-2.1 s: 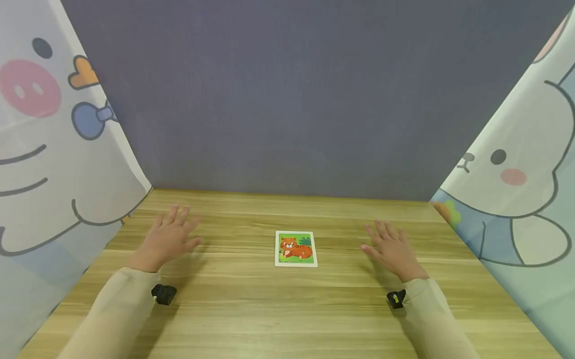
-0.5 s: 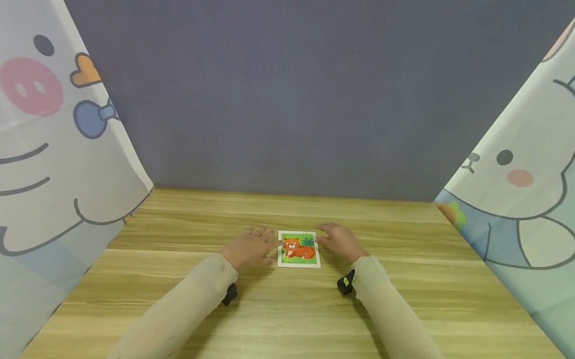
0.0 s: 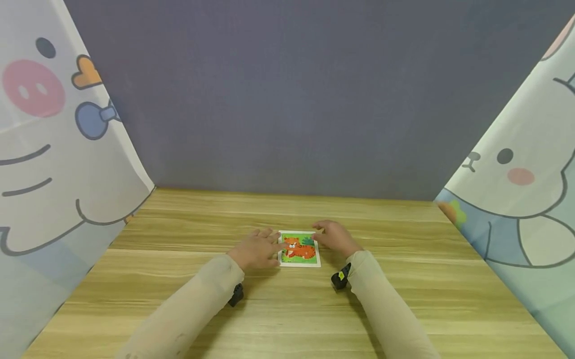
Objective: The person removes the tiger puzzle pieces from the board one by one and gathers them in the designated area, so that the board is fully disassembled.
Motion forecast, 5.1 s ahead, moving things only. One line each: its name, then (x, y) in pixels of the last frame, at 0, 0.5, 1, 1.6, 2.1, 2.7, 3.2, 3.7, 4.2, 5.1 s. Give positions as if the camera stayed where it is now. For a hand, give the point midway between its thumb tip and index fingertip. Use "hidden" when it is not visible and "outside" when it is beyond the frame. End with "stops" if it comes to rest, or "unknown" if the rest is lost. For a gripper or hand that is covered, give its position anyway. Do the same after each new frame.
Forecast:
right hand: (311, 235) (311, 237) (309, 239) (306, 244) (304, 245) (300, 250) (301, 250) (301, 249) stops

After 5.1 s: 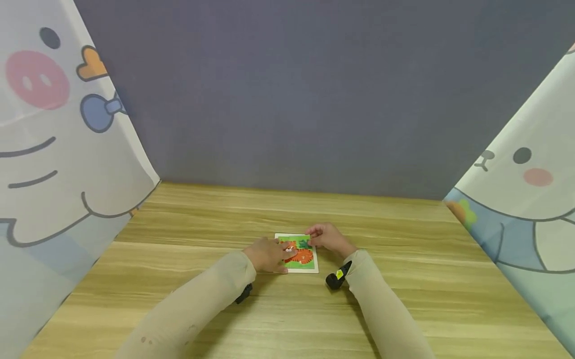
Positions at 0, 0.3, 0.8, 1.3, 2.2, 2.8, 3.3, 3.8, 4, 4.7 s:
green leafy corner puzzle piece: (305, 242) (304, 242) (305, 242) (308, 236) (318, 237) (336, 237) (345, 237) (352, 240) stops
right hand: (306, 243) (306, 243) (307, 243) (311, 237) (321, 235) (340, 235) (350, 236) (357, 239) stops

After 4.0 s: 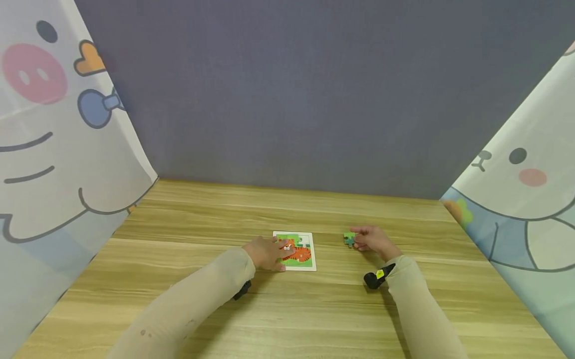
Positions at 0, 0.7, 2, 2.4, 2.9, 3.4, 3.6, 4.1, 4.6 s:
right hand: (355, 238) (356, 238) (357, 245) (357, 245) (343, 246) (324, 249) (318, 250) (309, 252) (307, 252)

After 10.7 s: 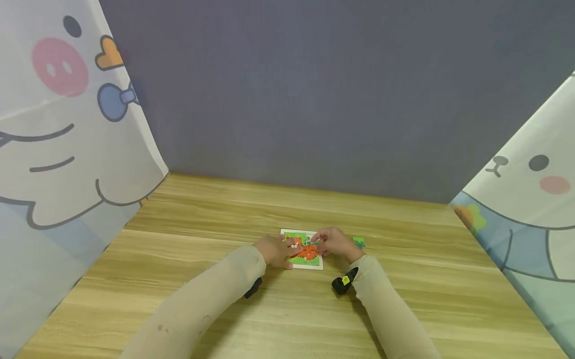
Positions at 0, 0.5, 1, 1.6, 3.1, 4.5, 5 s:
orange and teal puzzle piece: (311, 248) (311, 248) (310, 247) (311, 247) (325, 241) (350, 242) (358, 245)
right hand: (314, 250) (313, 251) (313, 250) (314, 251) (327, 238) (354, 239) (362, 242)

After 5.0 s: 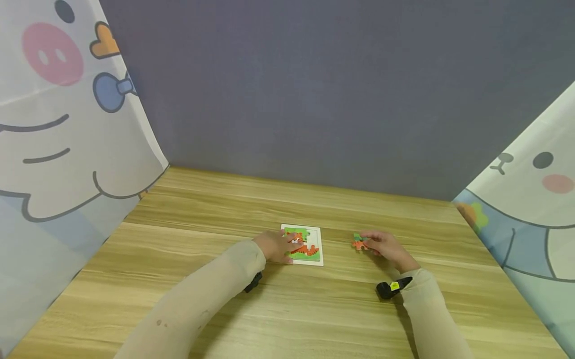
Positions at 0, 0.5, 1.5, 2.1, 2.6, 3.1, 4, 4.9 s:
orange and teal puzzle piece: (360, 244) (365, 250) (366, 256) (363, 257) (362, 257) (362, 257) (359, 258) hidden
right hand: (364, 242) (370, 247) (371, 257) (369, 258) (368, 259) (369, 259) (357, 255) (335, 255)

